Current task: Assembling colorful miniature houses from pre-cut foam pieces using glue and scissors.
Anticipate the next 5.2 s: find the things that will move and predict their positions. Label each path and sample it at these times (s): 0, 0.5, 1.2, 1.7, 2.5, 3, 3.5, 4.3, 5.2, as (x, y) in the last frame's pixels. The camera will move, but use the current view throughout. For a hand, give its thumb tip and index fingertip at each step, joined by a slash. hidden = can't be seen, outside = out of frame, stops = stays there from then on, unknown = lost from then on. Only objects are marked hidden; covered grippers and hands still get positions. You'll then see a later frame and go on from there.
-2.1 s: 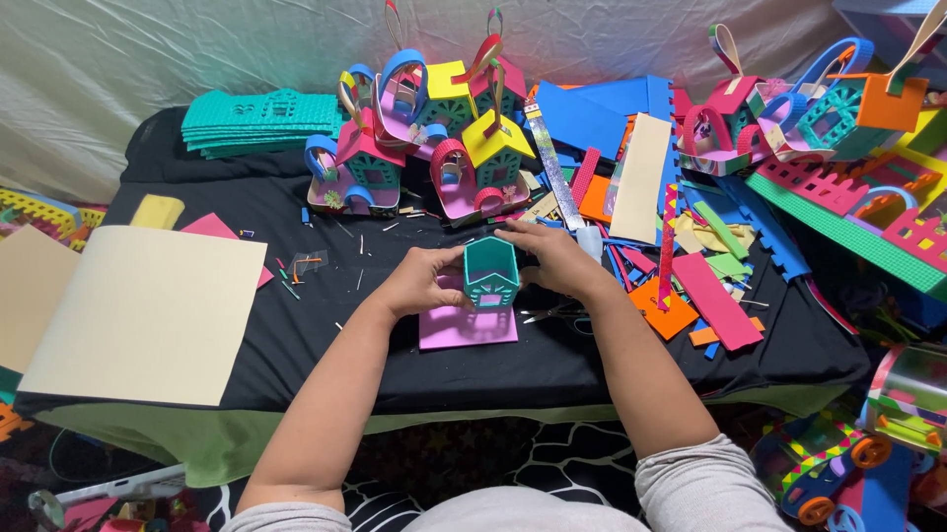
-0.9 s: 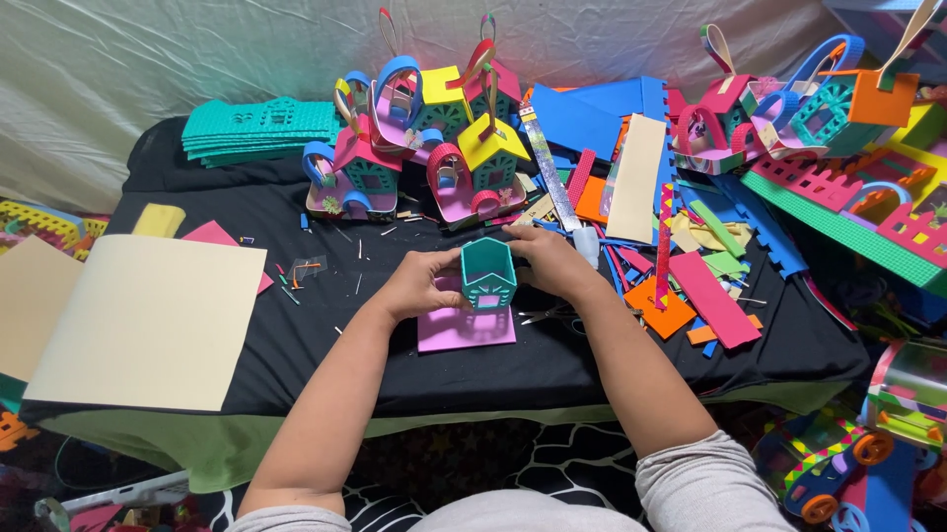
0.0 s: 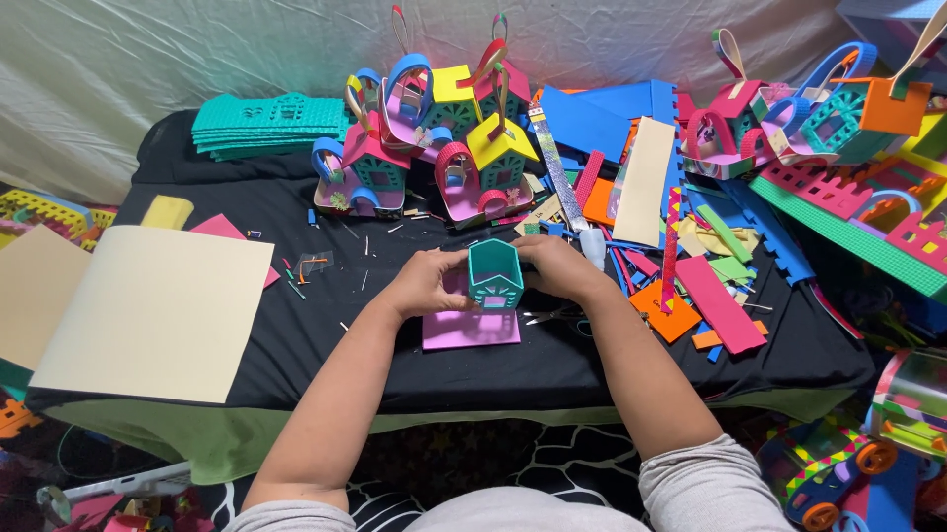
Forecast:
right hand: (522, 282)/(499, 259) (523, 283)/(502, 263) (524, 277)/(503, 262) (522, 277)/(504, 263) (512, 306)/(492, 232) (511, 305)/(491, 237) (510, 305)/(491, 242) (519, 310)/(502, 218) (513, 305)/(495, 238)

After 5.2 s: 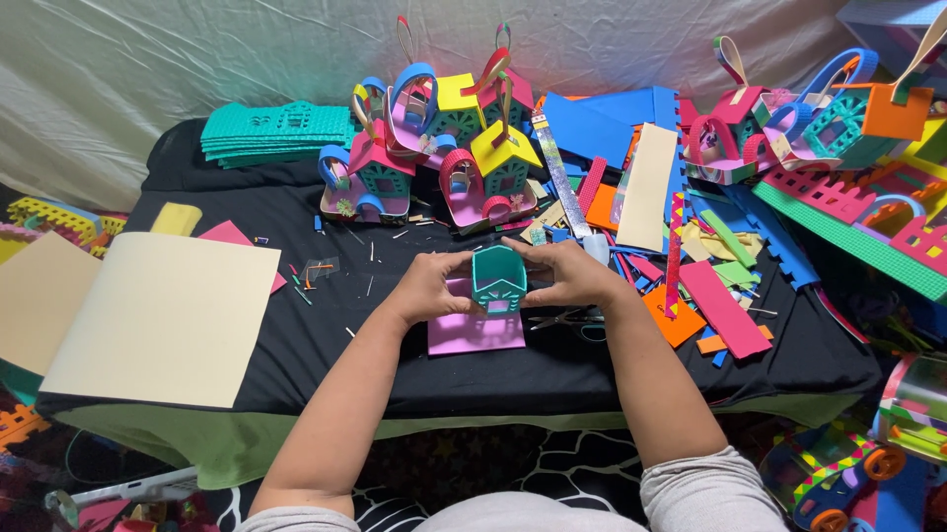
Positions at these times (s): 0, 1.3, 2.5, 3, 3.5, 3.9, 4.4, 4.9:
teal roofless foam house: (497, 279) (486, 257) (463, 236) stops
small white glue bottle: (596, 248) (603, 241) (577, 216) (536, 244) (528, 248) stops
left hand: (489, 314)/(486, 259) (484, 279)/(468, 218) (438, 224)/(453, 226) (438, 225)/(467, 230) stops
right hand: (518, 310)/(501, 243) (588, 250)/(602, 226) (587, 219)/(588, 189) (540, 247)/(540, 221) (532, 251)/(529, 230) stops

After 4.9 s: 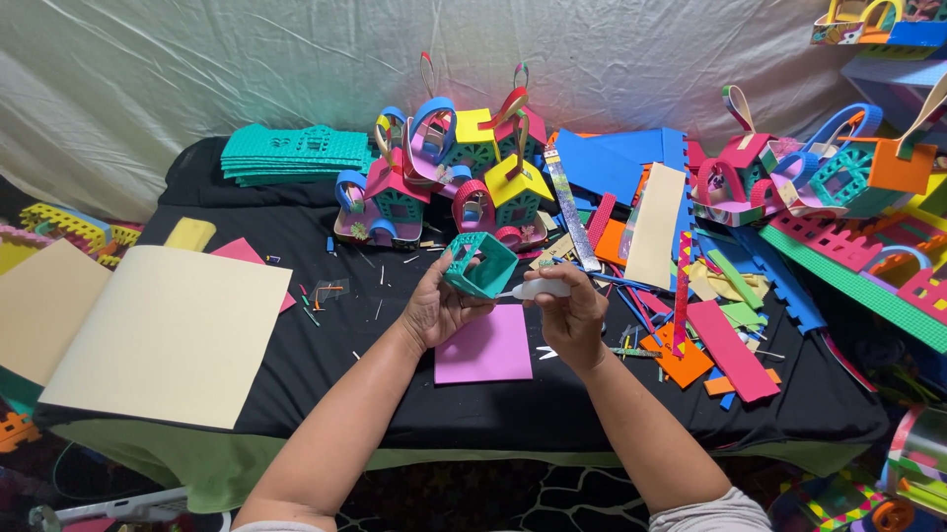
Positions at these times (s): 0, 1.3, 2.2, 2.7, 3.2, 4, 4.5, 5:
teal roofless foam house: (479, 265) (482, 265) (482, 265) (482, 267) (484, 269) (484, 269) (487, 272) (499, 286)
small white glue bottle: (542, 288) (551, 284) (554, 281) (562, 277) (567, 276) (570, 275) (576, 269) (577, 271)
left hand: (446, 251)/(479, 260) (447, 250)/(480, 260) (446, 251)/(482, 263) (447, 252)/(485, 265) (450, 252)/(487, 265) (449, 253)/(487, 267) (452, 254)/(488, 269) (467, 262)/(499, 280)
right hand: (542, 289)/(541, 272) (554, 284)/(552, 268) (555, 281)/(555, 265) (564, 277)/(566, 260) (564, 275)/(570, 257) (568, 273)/(573, 255) (577, 271)/(583, 252) (579, 272)/(589, 256)

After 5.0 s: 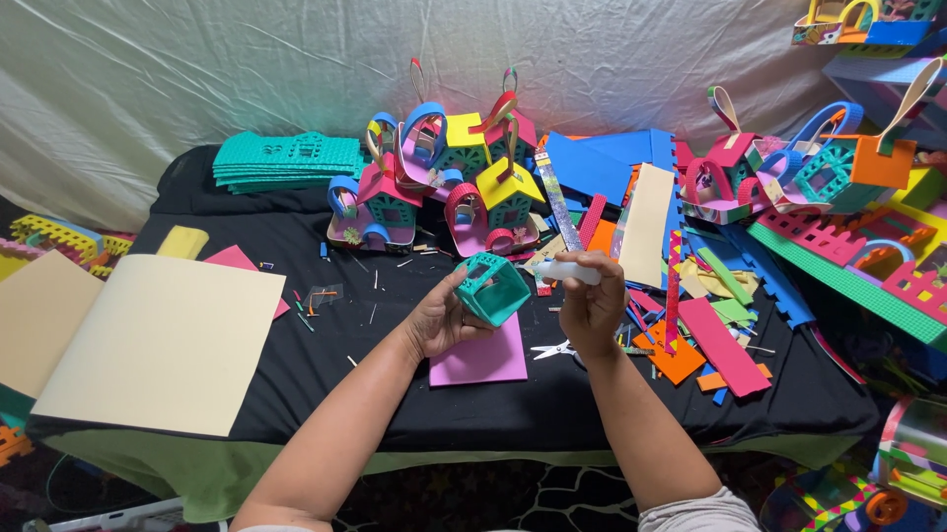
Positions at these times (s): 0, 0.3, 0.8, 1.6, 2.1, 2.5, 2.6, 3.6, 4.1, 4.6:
small white glue bottle: (568, 272) (565, 270) (565, 272) (566, 273) (566, 274) (567, 273) (569, 273) (566, 274) (562, 279) (535, 295)
right hand: (570, 273)/(580, 257) (567, 272)/(577, 257) (566, 273)/(575, 259) (568, 272)/(576, 258) (569, 272)/(574, 259) (569, 272)/(575, 258) (571, 272)/(576, 257) (568, 271)/(573, 257) (565, 278)/(572, 263) (538, 298)/(539, 289)

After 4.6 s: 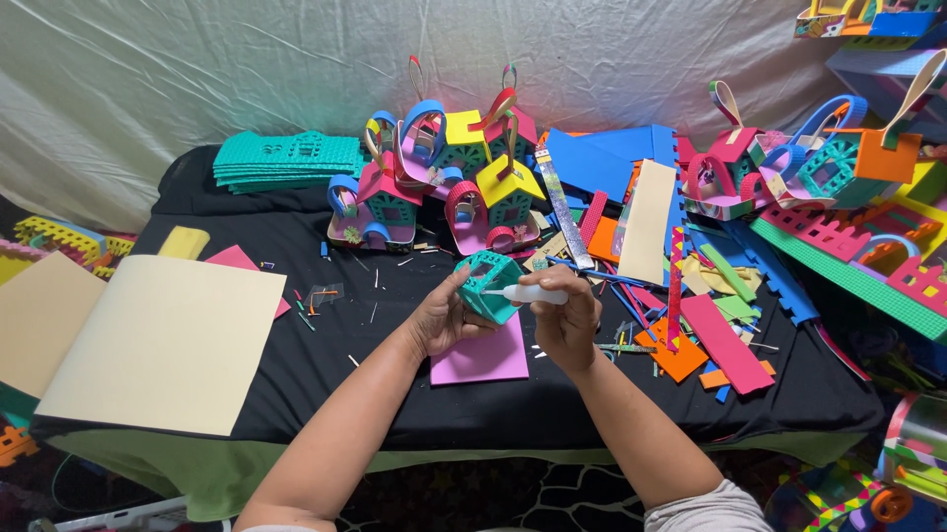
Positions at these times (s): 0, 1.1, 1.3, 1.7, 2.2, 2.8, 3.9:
small white glue bottle: (534, 294) (537, 291) (536, 291) (543, 287) (552, 282) (554, 282) (533, 295)
right hand: (537, 297)/(538, 287) (539, 293)/(541, 285) (538, 296)/(541, 287) (544, 288)/(547, 281) (556, 281)/(560, 270) (556, 283)/(563, 271) (537, 292)/(539, 286)

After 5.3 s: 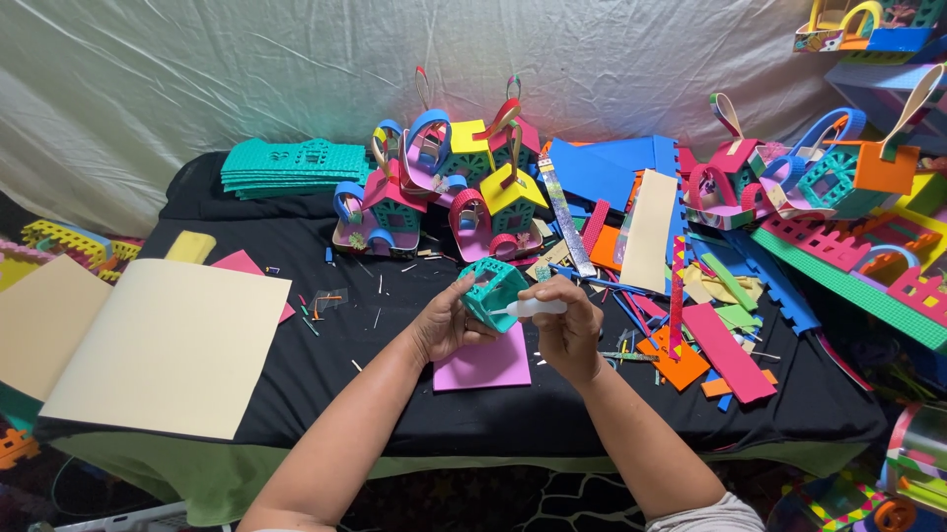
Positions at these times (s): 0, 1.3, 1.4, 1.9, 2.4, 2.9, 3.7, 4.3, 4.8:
teal roofless foam house: (493, 293) (488, 288) (488, 288) (470, 283) (498, 272) (482, 279) (511, 301) stops
small white glue bottle: (536, 307) (536, 306) (552, 290) (596, 262) (572, 304) (551, 269) (556, 303) hidden hidden
left hand: (470, 273)/(500, 292) (462, 269)/(495, 285) (463, 271)/(494, 279) (471, 286)/(464, 259) (501, 303)/(493, 240) (481, 301)/(470, 250) (509, 330)/(499, 265) (500, 322)/(488, 273) (503, 322)/(497, 269)
right hand: (545, 301)/(538, 297) (540, 302)/(539, 295) (557, 294)/(563, 280) (601, 256)/(591, 255) (573, 304)/(575, 299) (549, 282)/(542, 262) (526, 335)/(528, 260) (517, 330)/(515, 278) (521, 335)/(519, 280)

